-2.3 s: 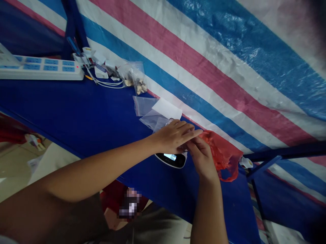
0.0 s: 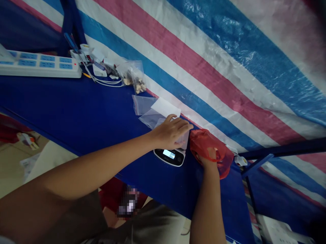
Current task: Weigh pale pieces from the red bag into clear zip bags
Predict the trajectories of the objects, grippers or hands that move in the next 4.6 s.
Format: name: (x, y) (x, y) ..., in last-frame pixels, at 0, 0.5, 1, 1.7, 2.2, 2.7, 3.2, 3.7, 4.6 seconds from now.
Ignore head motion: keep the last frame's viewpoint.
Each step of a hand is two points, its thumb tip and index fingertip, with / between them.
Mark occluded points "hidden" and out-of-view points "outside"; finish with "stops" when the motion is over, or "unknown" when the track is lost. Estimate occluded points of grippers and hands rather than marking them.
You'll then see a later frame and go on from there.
clear zip bag: (181, 140) (182, 139) (182, 140) (181, 136) (182, 132) (182, 134) (182, 132) (181, 134) (178, 135)
red plastic bag: (212, 150) hidden hidden (202, 155) stops
handful of pale pieces: hidden hidden hidden (205, 138) (206, 142) (197, 141) (192, 135) (207, 147) (204, 150)
left hand: (184, 141)/(193, 130) (184, 141)/(193, 130) (184, 142)/(194, 131) (187, 144)/(195, 124) (188, 138)/(193, 115) (186, 140)/(194, 119) (189, 138)/(192, 115) (186, 137)/(196, 120) (165, 114)/(165, 115)

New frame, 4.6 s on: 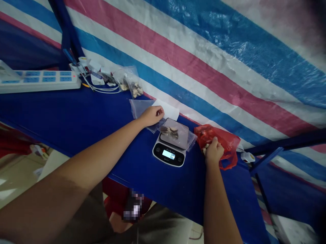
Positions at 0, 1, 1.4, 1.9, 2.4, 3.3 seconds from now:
clear zip bag: (178, 135) (178, 138) (181, 141) (180, 140) (187, 143) (183, 141)
handful of pale pieces: (206, 148) (201, 145) (203, 151) (190, 158) (198, 149) hidden
left hand: (163, 115)/(162, 116) (177, 128)/(179, 117) (177, 157)/(194, 133) (181, 163)/(202, 149) (190, 154)/(202, 136) (193, 149)/(203, 136)
right hand: (216, 137)/(206, 140) (201, 143)/(205, 140) (202, 148)/(208, 151) (192, 156)/(192, 153) (197, 147)/(199, 146) (191, 139)/(192, 138)

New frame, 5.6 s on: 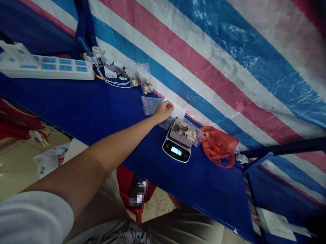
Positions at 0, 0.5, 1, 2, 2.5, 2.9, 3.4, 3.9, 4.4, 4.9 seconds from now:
left hand: (173, 108)/(173, 108) (172, 108)/(173, 108) (173, 109)/(173, 109) (177, 107)/(169, 111) (174, 101)/(168, 112) (170, 104)/(169, 114) (169, 101)/(169, 113) (171, 101)/(169, 114) (170, 104)/(169, 115) (171, 104)/(170, 115)

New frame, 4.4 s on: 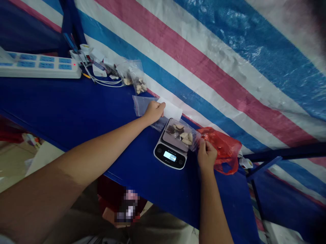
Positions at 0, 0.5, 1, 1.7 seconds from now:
left hand: (164, 104)/(163, 116) (164, 104)/(163, 116) (165, 104)/(164, 117) (169, 104)/(163, 108)
right hand: (202, 139)/(200, 149) (202, 140)/(200, 150) (203, 139)/(200, 149) (205, 138)/(203, 140)

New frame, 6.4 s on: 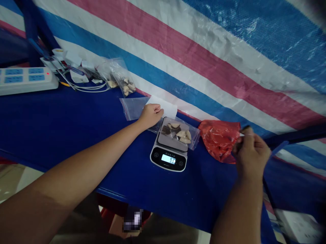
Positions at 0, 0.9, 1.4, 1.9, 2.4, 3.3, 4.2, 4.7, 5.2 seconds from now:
small pale piece: (243, 132) (201, 140) (196, 139) (192, 132) (189, 128) (189, 128) (189, 128) hidden hidden
left hand: (162, 110)/(153, 114) (166, 111)/(154, 116) (171, 118)/(159, 121) (172, 119)/(159, 121) (168, 109)/(158, 116) (165, 103)/(150, 113) (167, 109)/(168, 107) (170, 122)/(178, 116) (177, 134)/(179, 127)
right hand: (245, 130)/(232, 136) (201, 140)/(200, 146) (195, 140)/(197, 147) (193, 134)/(193, 137) (202, 130)/(201, 135) (195, 131)/(199, 139) (198, 133)/(196, 135) (193, 134)/(189, 129) (188, 136)/(188, 130)

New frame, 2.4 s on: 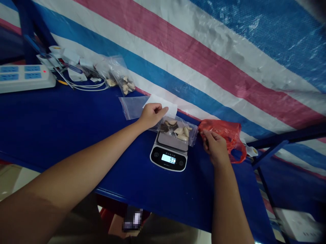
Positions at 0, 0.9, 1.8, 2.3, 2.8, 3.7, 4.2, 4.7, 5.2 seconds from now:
clear zip bag: (178, 130) (178, 130) (178, 130) (178, 130) (179, 132) (177, 133) (180, 134) (205, 130) (207, 135)
handful of pale pieces: (181, 134) (181, 134) (181, 134) (183, 134) (184, 136) (182, 138) (190, 140) (225, 147) (227, 146)
left hand: (167, 108)/(157, 115) (165, 103)/(150, 112) (167, 109)/(168, 106) (170, 121)/(178, 115) (177, 133)/(179, 127) (179, 122)/(182, 120) (183, 123)/(185, 123) (211, 120)/(204, 121) (213, 130)/(206, 129)
right hand: (202, 130)/(201, 135) (195, 131)/(198, 138) (198, 133)/(196, 135) (193, 134)/(189, 128) (188, 136)/(187, 129) (182, 142)/(182, 135) (188, 140)/(186, 139) (218, 143)/(217, 147) (222, 143)/(219, 145)

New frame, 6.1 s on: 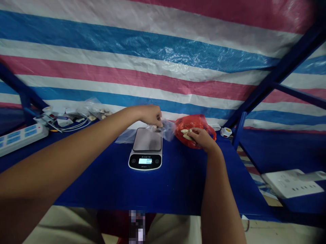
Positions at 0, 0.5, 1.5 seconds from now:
clear zip bag: (164, 129) (159, 130) (155, 137)
handful of pale pieces: (186, 134) (186, 134) (165, 138)
left hand: (164, 129)/(156, 128) (163, 129)/(155, 129) (158, 150)/(168, 127)
right hand: (188, 134)/(190, 137) (187, 134)/(189, 137) (163, 135)/(167, 137)

